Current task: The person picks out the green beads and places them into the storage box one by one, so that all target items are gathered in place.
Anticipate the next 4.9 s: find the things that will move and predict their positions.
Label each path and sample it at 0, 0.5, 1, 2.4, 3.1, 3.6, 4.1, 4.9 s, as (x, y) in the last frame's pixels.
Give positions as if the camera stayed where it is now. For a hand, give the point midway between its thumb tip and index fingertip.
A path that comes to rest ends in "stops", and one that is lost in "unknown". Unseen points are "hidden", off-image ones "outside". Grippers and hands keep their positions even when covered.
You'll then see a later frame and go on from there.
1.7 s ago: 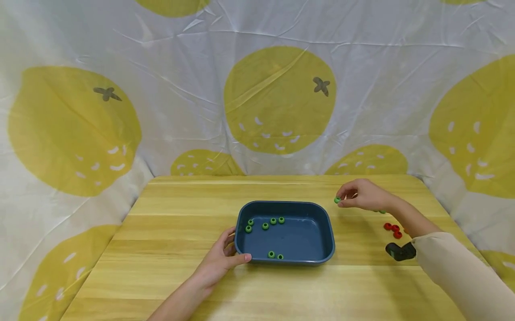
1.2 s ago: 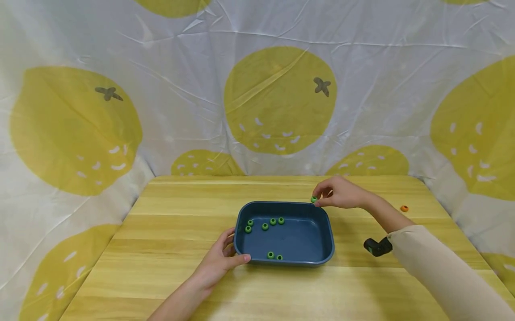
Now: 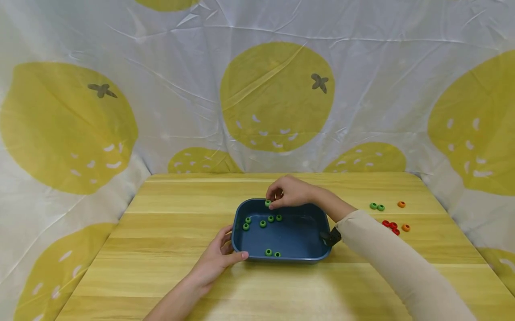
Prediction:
green bead: (268, 202) (252, 216) stops
green bead: (381, 208) (381, 208) (381, 208) (381, 208) (381, 208) (380, 209) (381, 208) (362, 200)
right hand: (263, 205) (271, 201) (290, 199) (345, 198) (375, 203) (375, 211) (375, 211) (357, 203)

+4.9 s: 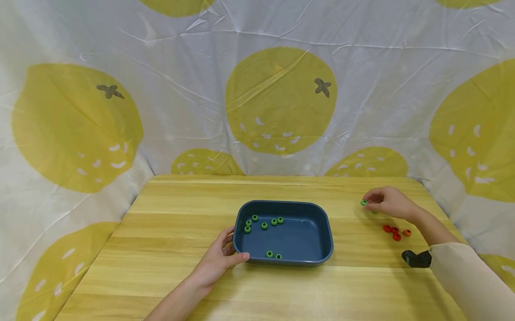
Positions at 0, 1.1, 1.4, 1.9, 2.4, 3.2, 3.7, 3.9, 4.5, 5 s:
green bead: (364, 202) (318, 198) (306, 198) (285, 198) (273, 206) (271, 218) stops
right hand: (359, 206) (314, 203) (301, 203) (280, 203) (269, 204) (287, 201) (304, 199) (313, 200) (338, 201) (365, 204)

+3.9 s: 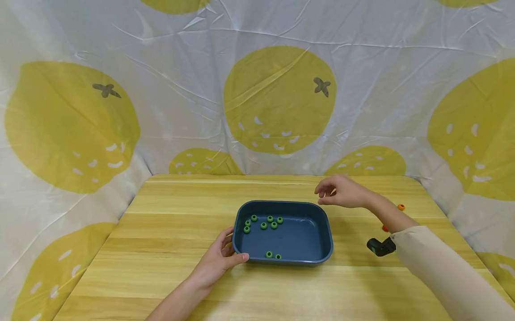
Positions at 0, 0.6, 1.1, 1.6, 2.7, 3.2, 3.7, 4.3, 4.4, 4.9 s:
green bead: (374, 210) (374, 210) (374, 210) (374, 209) (360, 201) (346, 197) (328, 196) (307, 191) (303, 191) (281, 196)
right hand: (312, 200) (337, 200) (364, 204) (368, 211) (355, 205) (341, 201) (325, 200) (302, 196) (298, 196) (275, 200)

